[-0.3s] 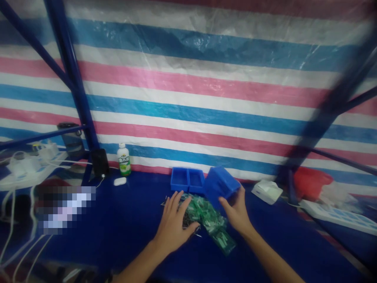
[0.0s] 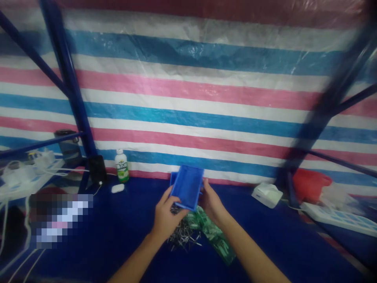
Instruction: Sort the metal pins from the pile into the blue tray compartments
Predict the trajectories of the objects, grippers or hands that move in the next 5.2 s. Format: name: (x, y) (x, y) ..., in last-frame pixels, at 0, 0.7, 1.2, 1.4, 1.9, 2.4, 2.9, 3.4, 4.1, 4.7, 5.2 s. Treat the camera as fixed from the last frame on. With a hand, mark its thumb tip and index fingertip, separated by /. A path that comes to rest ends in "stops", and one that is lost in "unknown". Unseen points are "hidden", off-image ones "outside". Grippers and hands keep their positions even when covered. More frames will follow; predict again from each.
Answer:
blue plastic tray: (188, 187) (161, 182) stops
small green plastic packet: hidden hidden hidden hidden hidden hidden (182, 202) (180, 192) (179, 196) stops
left hand: (185, 205)/(180, 201) (162, 191)/(157, 190) (160, 192)/(156, 181) (159, 191)/(158, 185) (174, 215)/(175, 215) (172, 208)/(174, 208) (172, 202)/(173, 203) (180, 191)/(180, 197) (180, 197)/(180, 198) stops
right hand: (205, 181)/(195, 176) (192, 197)/(194, 190) (187, 210)/(185, 202) (190, 224)/(182, 207) (180, 214)/(177, 213) (188, 218)/(185, 211) (189, 204)/(185, 205) (186, 188)/(184, 189) (183, 199)/(182, 201) stops

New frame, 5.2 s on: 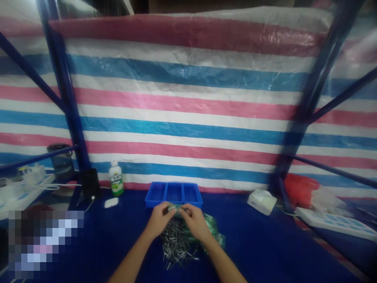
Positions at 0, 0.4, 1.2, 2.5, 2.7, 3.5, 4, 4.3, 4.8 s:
small green plastic packet: (176, 209) (176, 211) (176, 205) (157, 193) stops
left hand: (176, 209)/(176, 210) (174, 208)/(172, 196) (176, 210)/(173, 195) unknown
right hand: (180, 209)/(180, 213) (183, 208)/(179, 203) (180, 209)/(183, 201) (183, 216)/(182, 211) (183, 215)/(184, 211) (190, 197)/(186, 198) (185, 200)/(183, 201) (178, 210)/(177, 209) (178, 212)/(181, 216)

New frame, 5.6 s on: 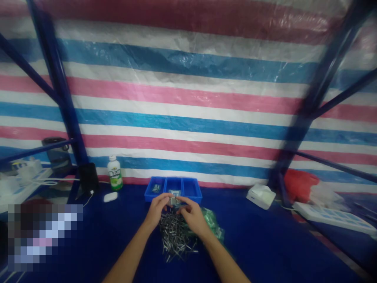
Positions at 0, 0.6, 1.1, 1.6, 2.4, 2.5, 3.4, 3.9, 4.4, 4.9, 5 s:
small green plastic packet: (174, 198) (160, 186) (159, 189) (160, 186) (157, 187) stops
small green plastic packet: hidden hidden hidden (182, 209) (176, 203) (176, 202) (172, 202) stops
left hand: (169, 197)/(173, 196) (158, 187)/(159, 184) (157, 188)/(159, 188) (158, 183)/(162, 176) (175, 206)/(176, 206) (175, 205)/(176, 207) (174, 205)/(174, 206) (174, 205)/(174, 206) (175, 208)/(173, 210) (176, 207)/(175, 204) (175, 206)/(174, 203)
right hand: (181, 209)/(176, 197) (185, 202)/(180, 199) (185, 211)/(181, 209) (180, 212)/(181, 207) (183, 199)/(179, 204) (182, 199)/(179, 204) (177, 206)/(177, 208) (176, 210)/(176, 210) (177, 208)/(180, 214) (177, 205)/(179, 210) (177, 205)/(180, 211)

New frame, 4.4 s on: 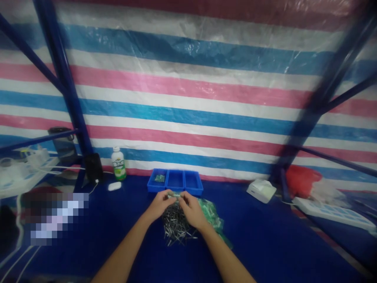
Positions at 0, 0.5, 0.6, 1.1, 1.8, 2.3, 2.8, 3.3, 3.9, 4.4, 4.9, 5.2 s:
small green plastic packet: (174, 197) (175, 194) (175, 194) (175, 193) (172, 189) (161, 180) stops
small green plastic packet: hidden hidden hidden hidden hidden hidden hidden (195, 197) (183, 194) (177, 193) stops
left hand: (177, 198)/(175, 200) (177, 197)/(176, 195) (177, 197)/(176, 194) (178, 198)/(175, 189) (173, 192)/(171, 186) (155, 185)/(157, 181) (166, 185)/(161, 185) (164, 183)/(159, 187) (172, 193)/(174, 188) (176, 195)/(173, 201) (176, 197)/(174, 196) (177, 197)/(178, 197)
right hand: (179, 198)/(181, 205) (179, 196)/(181, 201) (179, 196)/(181, 201) (179, 196)/(180, 201) (181, 193)/(179, 194) (189, 195)/(186, 194) (192, 203)/(192, 197) (196, 198)/(194, 195) (189, 189)/(190, 188) (177, 199)/(178, 202) stops

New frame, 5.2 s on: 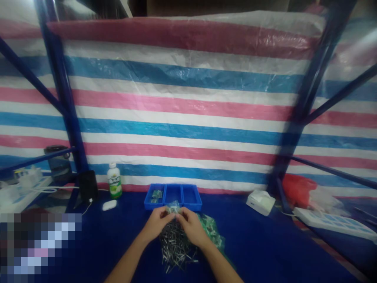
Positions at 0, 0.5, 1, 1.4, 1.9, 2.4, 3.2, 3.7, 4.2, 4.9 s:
small green plastic packet: (173, 208) (172, 208) (158, 199) (154, 194) (155, 193) stops
small green plastic packet: hidden hidden hidden hidden hidden hidden hidden (184, 211) (175, 210) (177, 213)
left hand: (175, 214)/(176, 213) (173, 213)/(175, 214) (163, 203)/(161, 201) (151, 197)/(150, 192) (153, 195)/(149, 188) (160, 197)/(158, 197) (155, 201)/(155, 196) (173, 213)/(175, 206) (177, 214)/(177, 215) (176, 213)/(174, 218)
right hand: (177, 214)/(177, 220) (176, 214)/(178, 219) (183, 208)/(182, 205) (185, 206)/(184, 205) (185, 208)/(183, 208) (185, 209)/(182, 209) (193, 219)/(190, 211) (190, 211)/(184, 208) (179, 214)/(178, 209) (180, 216)/(185, 221)

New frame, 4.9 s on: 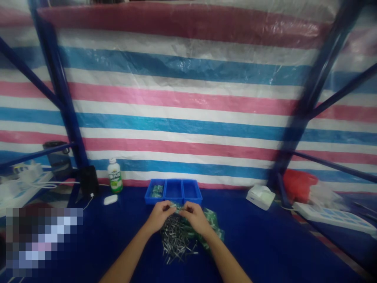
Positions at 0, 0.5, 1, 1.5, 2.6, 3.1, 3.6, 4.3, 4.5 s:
small green plastic packet: (177, 207) (177, 206) (156, 186) (157, 189) stops
left hand: (176, 207)/(174, 211) (175, 205)/(172, 210) (153, 183)/(154, 180) (152, 186)/(155, 186) (158, 188)/(158, 190) (150, 188)/(151, 184) (148, 194)/(149, 189) (181, 213)/(181, 213) (181, 214)/(180, 214)
right hand: (180, 210)/(185, 215) (181, 206)/(182, 211) (192, 203)/(192, 201) (202, 211)/(202, 205) (204, 211)/(200, 204) (201, 211)/(199, 205) (202, 208)/(199, 202) (188, 201)/(187, 199) (184, 202)/(184, 200)

